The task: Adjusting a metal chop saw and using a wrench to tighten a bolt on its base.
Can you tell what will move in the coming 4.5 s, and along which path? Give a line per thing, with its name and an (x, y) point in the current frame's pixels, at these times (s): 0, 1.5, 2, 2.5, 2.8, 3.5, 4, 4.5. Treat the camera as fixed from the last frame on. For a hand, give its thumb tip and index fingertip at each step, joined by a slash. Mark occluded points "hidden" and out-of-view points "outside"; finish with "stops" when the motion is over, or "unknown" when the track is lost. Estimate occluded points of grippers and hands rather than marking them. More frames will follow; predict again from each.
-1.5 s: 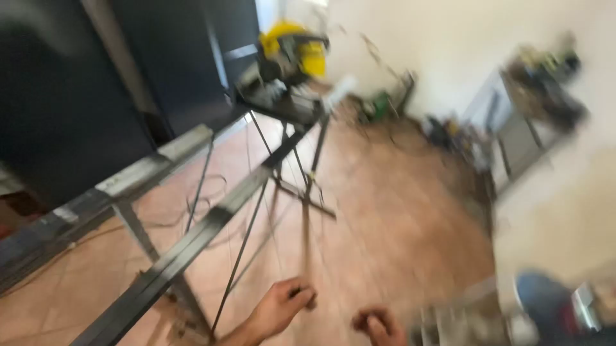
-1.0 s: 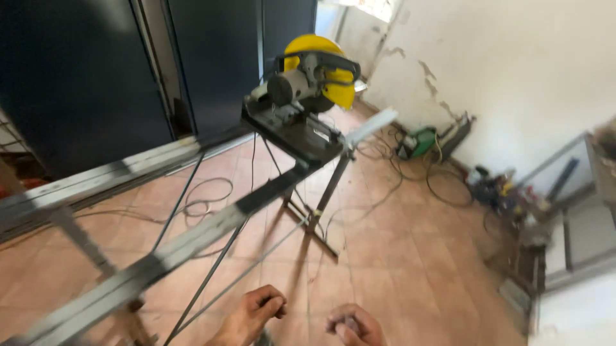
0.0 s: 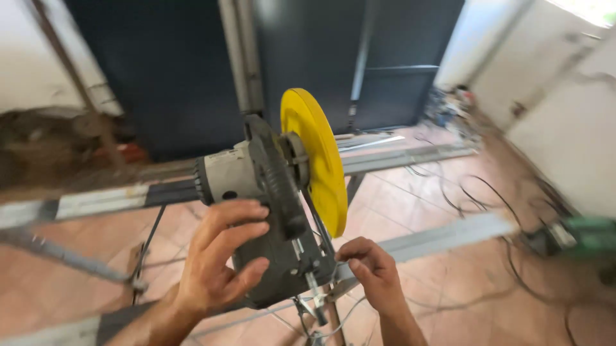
yellow and black chop saw: (279, 197) (262, 200) (292, 205) (293, 205) (215, 157) (257, 155) (263, 168) (262, 178)
left hand: (262, 262)/(264, 227) (243, 174)/(244, 165) (259, 177)/(255, 173) (242, 182)/(241, 177) (208, 170)/(210, 134) (192, 93)/(193, 86) (220, 181)/(201, 158) (241, 226)/(224, 217)
right hand: (352, 259)/(343, 253) (337, 259)/(332, 262) unknown

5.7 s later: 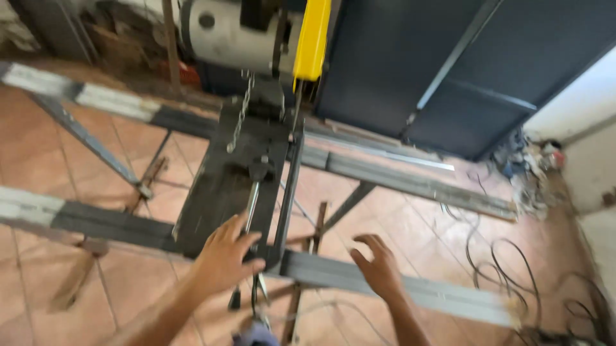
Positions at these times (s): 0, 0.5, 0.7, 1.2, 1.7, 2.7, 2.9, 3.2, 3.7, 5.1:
yellow and black chop saw: (250, 135) (261, 133) (264, 130) (264, 132) (262, 130) (251, 125) (253, 127) (253, 132) (252, 136) (245, 141)
long grey steel tube pair: (197, 125) (197, 125) (300, 158) (302, 167) (301, 170) (297, 163) (295, 160) (295, 154) (296, 158) (196, 115)
left hand: (263, 262)/(259, 233) (321, 206)/(303, 185) (318, 168)/(297, 145) (307, 154)/(303, 127) (311, 170)/(306, 163) (304, 195)/(299, 190) (305, 198)/(300, 191) (308, 198)/(300, 195) (308, 196)/(301, 196) (203, 262)/(187, 206)
right hand: (352, 248)/(355, 238) (433, 210)/(446, 181) (427, 204)/(438, 171) (366, 186)/(370, 150) (354, 179)/(357, 148) (354, 175)/(354, 144) (356, 175)/(357, 143) (360, 165)/(360, 135) (354, 168)/(360, 143) (259, 273)/(287, 219)

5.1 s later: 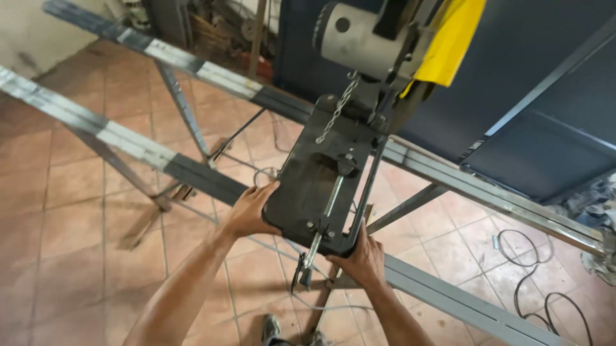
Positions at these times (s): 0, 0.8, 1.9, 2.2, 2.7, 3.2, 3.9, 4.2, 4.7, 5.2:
yellow and black chop saw: (346, 135) (347, 118) (343, 128) (346, 129) (323, 153) hidden hidden hidden hidden hidden
left hand: (283, 234)/(277, 182) (286, 170)/(282, 156) (272, 179)/(276, 171) (270, 178)/(274, 171) (303, 221)/(320, 214) outside outside outside outside outside
right hand: (327, 257)/(362, 215) (353, 212)/(354, 212) (358, 224)/(355, 213) (354, 223)/(354, 213) (332, 267)/(344, 255) outside outside unknown

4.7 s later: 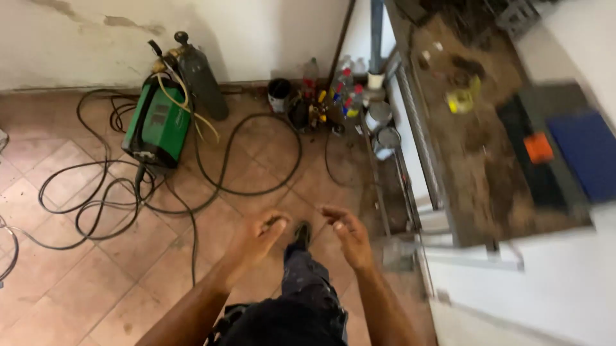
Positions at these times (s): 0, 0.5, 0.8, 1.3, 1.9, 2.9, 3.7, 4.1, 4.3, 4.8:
black corded electric drill: (299, 115) (299, 115) (299, 115) (299, 115) (290, 103) (324, 6) (339, 19) (348, 3) outside (371, 31)
left hand: (285, 227)/(287, 221) (304, 102)/(306, 101) (300, 95)/(303, 98) (308, 125)/(307, 109) (291, 92)/(293, 85) outside/(313, 3) outside outside (329, 11)/(321, 25) outside
right hand: (336, 225)/(326, 212) (327, 100)/(322, 99) (318, 85)/(316, 87) (314, 102)/(313, 100) (304, 107)/(308, 100) (337, 15)/(312, 17) (352, 5)/outside (351, 1)/outside outside (360, 22)/outside

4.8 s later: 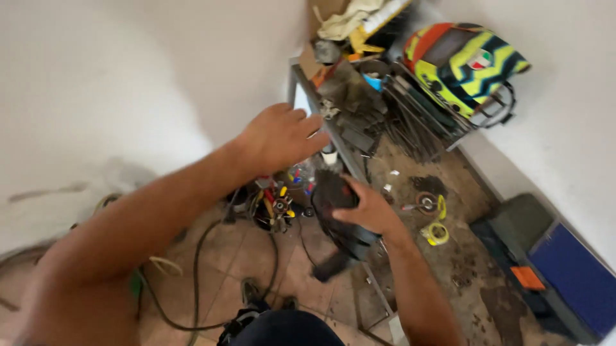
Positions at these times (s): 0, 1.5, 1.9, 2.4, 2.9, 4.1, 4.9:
black corded electric drill: (342, 216) (197, 201) (202, 209) stops
red-rimmed abrasive disc: (280, 206) (280, 206) (280, 206) (280, 206) (263, 200) hidden (253, 208)
left hand: (313, 154)/(316, 149) (201, 200)/(188, 193) (208, 203)/(197, 197) (260, 204)/(258, 204) (262, 196)/(261, 196) (258, 198)/(254, 198) (275, 213)/(271, 214)
right hand: (330, 221)/(338, 178) (207, 228)/(212, 220) (249, 205)/(251, 200) (294, 193)/(295, 193) (297, 193)/(297, 193) (283, 190)/(281, 188) (285, 188)/(283, 187)

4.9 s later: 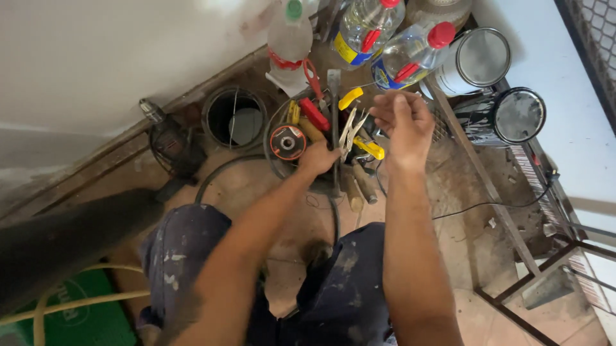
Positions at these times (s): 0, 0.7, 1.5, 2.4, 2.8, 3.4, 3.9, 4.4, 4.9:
long steel chisel: (335, 133) (316, 100) (188, 150) (212, 165) hidden hidden hidden hidden hidden
red-handled rivet gun: (315, 115) (315, 115) (315, 115) (316, 108) (309, 143) (248, 155) (183, 154) (198, 157) (212, 160)
yellow-handled rivet gun: (358, 123) (358, 123) (358, 123) (358, 123) (358, 123) (342, 110) (345, 59) (196, 133) (183, 137)
left hand: (342, 150)/(328, 146) (305, 126)/(295, 121) (204, 160)/(193, 157) (325, 120)/(325, 119) (298, 147)/(293, 143) (227, 171)/(233, 161) (182, 175)/(182, 169) (214, 180)/(154, 114) (198, 152)/(161, 144)
right hand: (402, 98)/(392, 93) (389, 100)/(384, 93) (347, 110)/(345, 102) (379, 102)/(375, 93) (369, 109)/(375, 98) (360, 121)/(379, 109) (371, 104)/(376, 88) (235, 152)/(236, 131) (301, 114)/(316, 94)

